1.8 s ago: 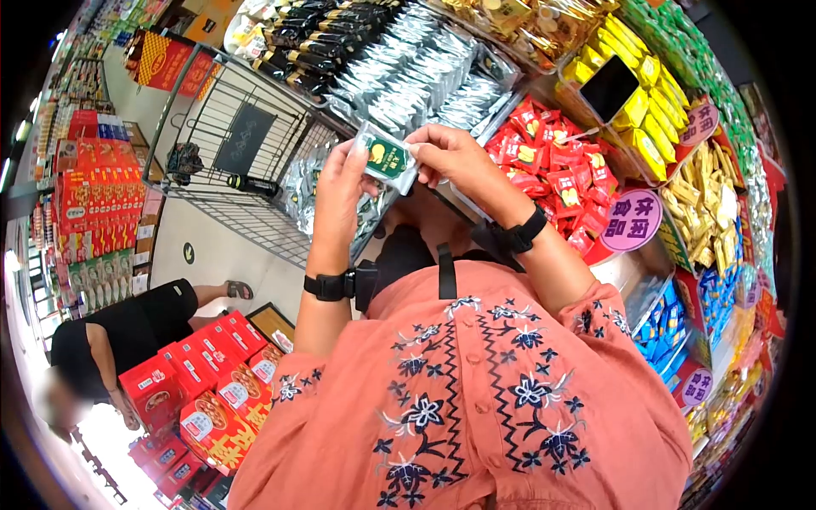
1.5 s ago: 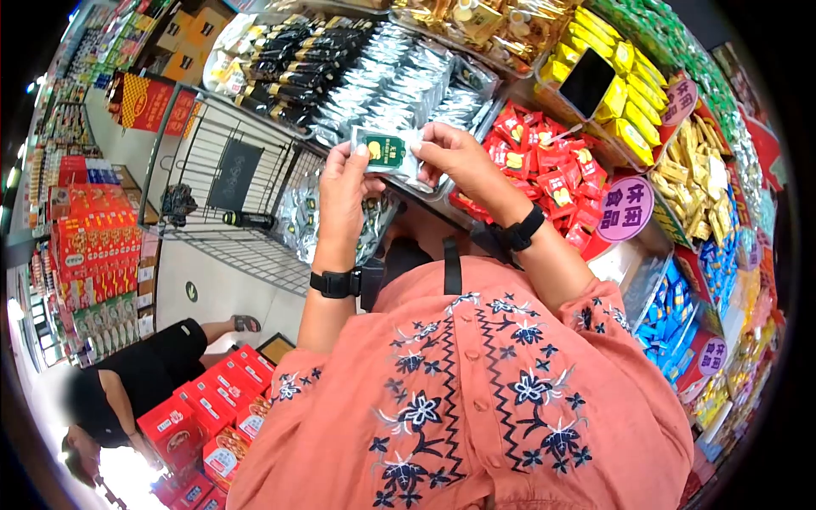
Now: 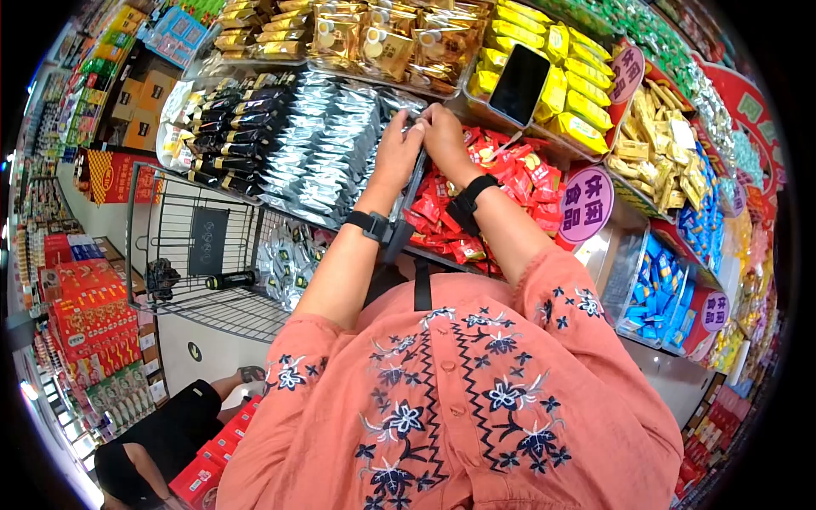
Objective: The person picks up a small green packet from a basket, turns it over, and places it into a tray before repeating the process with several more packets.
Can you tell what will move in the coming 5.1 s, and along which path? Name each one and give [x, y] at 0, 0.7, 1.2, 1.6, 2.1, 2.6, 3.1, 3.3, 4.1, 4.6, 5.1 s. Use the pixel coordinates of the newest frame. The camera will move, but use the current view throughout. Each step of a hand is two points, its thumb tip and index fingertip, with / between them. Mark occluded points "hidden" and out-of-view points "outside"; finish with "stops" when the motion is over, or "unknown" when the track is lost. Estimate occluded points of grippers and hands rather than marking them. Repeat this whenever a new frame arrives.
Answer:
small green and silver packet: [413, 121] [415, 122] [411, 123] [395, 118] [395, 118] [395, 118] [395, 118] [395, 118] [395, 118] [395, 118] hidden
small green and silver packet: hidden hidden hidden hidden hidden hidden [314, 261] [290, 254] [342, 234] [377, 191] [410, 131]
left hand: [421, 125]/[403, 110] [418, 126]/[400, 112] [415, 129]/[398, 113] [324, 184]/[330, 179] [295, 270]/[289, 273] [309, 257]/[292, 257] [305, 266]/[307, 266] [280, 270]/[281, 261] [324, 260]/[327, 251] [353, 203]/[352, 205] [411, 143]/[396, 126]
right hand: [421, 120]/[425, 116] [437, 117]/[438, 112] [440, 122]/[436, 118] [375, 158]/[374, 159] [320, 273]/[322, 270] [333, 271]/[335, 268] [328, 270]/[331, 270] [307, 267]/[309, 265] [324, 215]/[326, 218] [397, 180]/[397, 182] [425, 126]/[428, 129]

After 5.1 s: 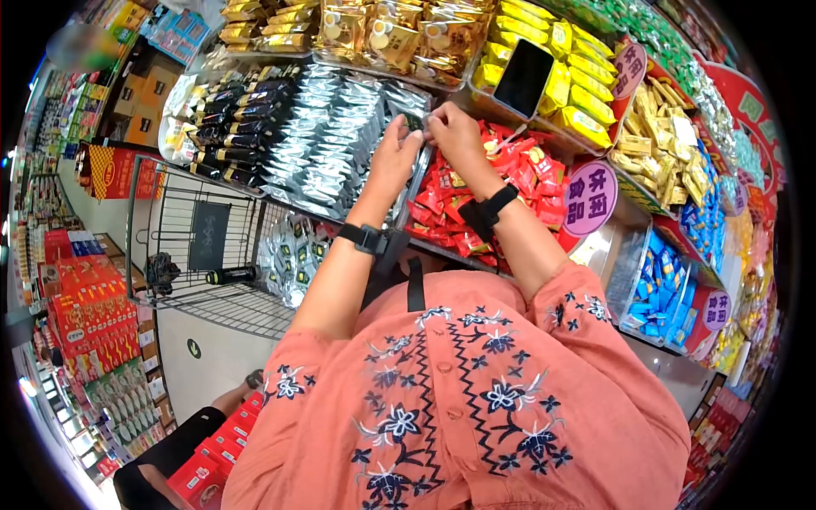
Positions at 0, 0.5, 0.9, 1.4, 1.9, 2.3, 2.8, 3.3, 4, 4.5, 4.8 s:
small green and silver packet: hidden hidden hidden hidden hidden hidden hidden hidden [261, 243] [309, 198] [322, 173]
left hand: [416, 134]/[401, 118] [421, 123]/[399, 109] [420, 118]/[401, 107] [405, 133]/[390, 117] [268, 257]/[276, 259] [294, 276]/[297, 279] [318, 248]/[303, 243] [317, 252]/[304, 250] [238, 253]/[248, 246] [276, 213]/[290, 207] [320, 194]/[323, 192]
right hand: [430, 117]/[433, 121] [426, 114]/[432, 111] [429, 117]/[431, 113] [432, 108]/[428, 101] [308, 199]/[309, 199] [304, 264]/[307, 263] [325, 263]/[328, 263] [334, 263]/[337, 263] [295, 226]/[295, 222] [328, 190]/[327, 190] [344, 177]/[342, 178]

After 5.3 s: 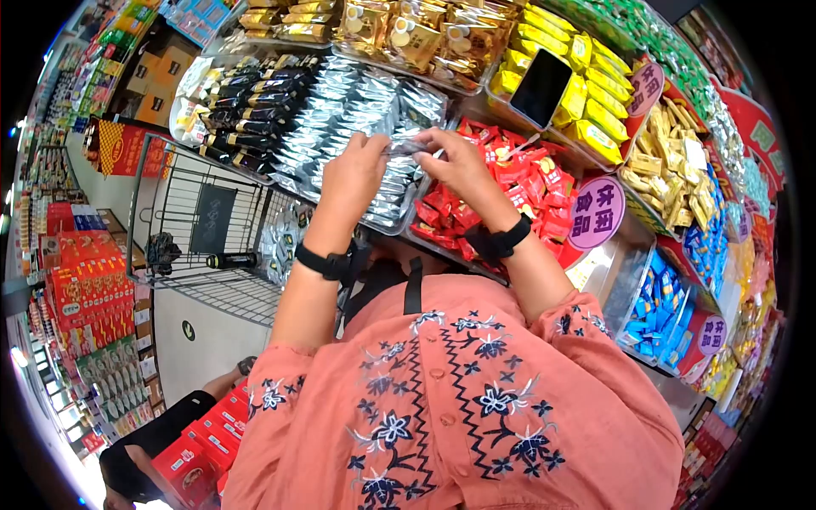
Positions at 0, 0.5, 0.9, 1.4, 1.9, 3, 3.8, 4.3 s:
small green and silver packet: [403, 147] [419, 128] [424, 128] [429, 127] [430, 129] [410, 122] stops
left hand: [384, 158]/[385, 144] [410, 136]/[405, 117] [426, 138]/[412, 120] [435, 132]/[415, 112] [435, 136]/[412, 115] [284, 260]/[283, 259] [316, 257]/[302, 261] [324, 263]/[306, 267]
right hand: [419, 159]/[419, 142] [442, 132]/[448, 130] [440, 126]/[448, 125] [440, 125]/[447, 123] [445, 124]/[450, 119] [311, 255]/[315, 248] [330, 256]/[331, 249] [332, 258]/[337, 255]

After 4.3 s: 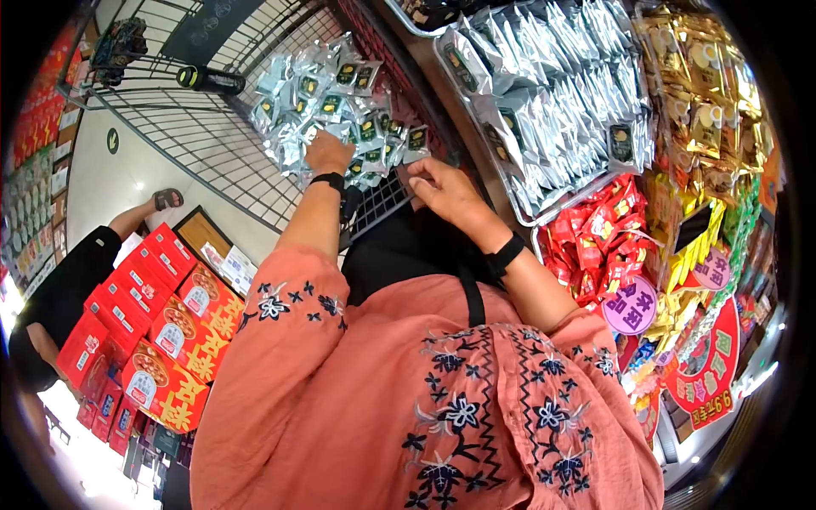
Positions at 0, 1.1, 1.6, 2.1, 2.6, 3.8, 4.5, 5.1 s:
small green and silver packet: [314, 134] [540, 212] [575, 219] [637, 183] [623, 160] [629, 166] [625, 156] [622, 147]
left hand: [351, 145]/[322, 137] [543, 236]/[555, 225] [588, 228]/[586, 204] [616, 213]/[614, 179] [639, 196]/[625, 157] [641, 191]/[627, 148] [423, 130]/[414, 110] [323, 138]/[321, 143]
right hand: [413, 182]/[414, 176] [605, 234]/[593, 218] [623, 256]/[615, 244] [650, 210]/[645, 209] [635, 178]/[636, 178] [648, 196]/[652, 195] [641, 231]/[635, 226] [425, 189]/[428, 190]

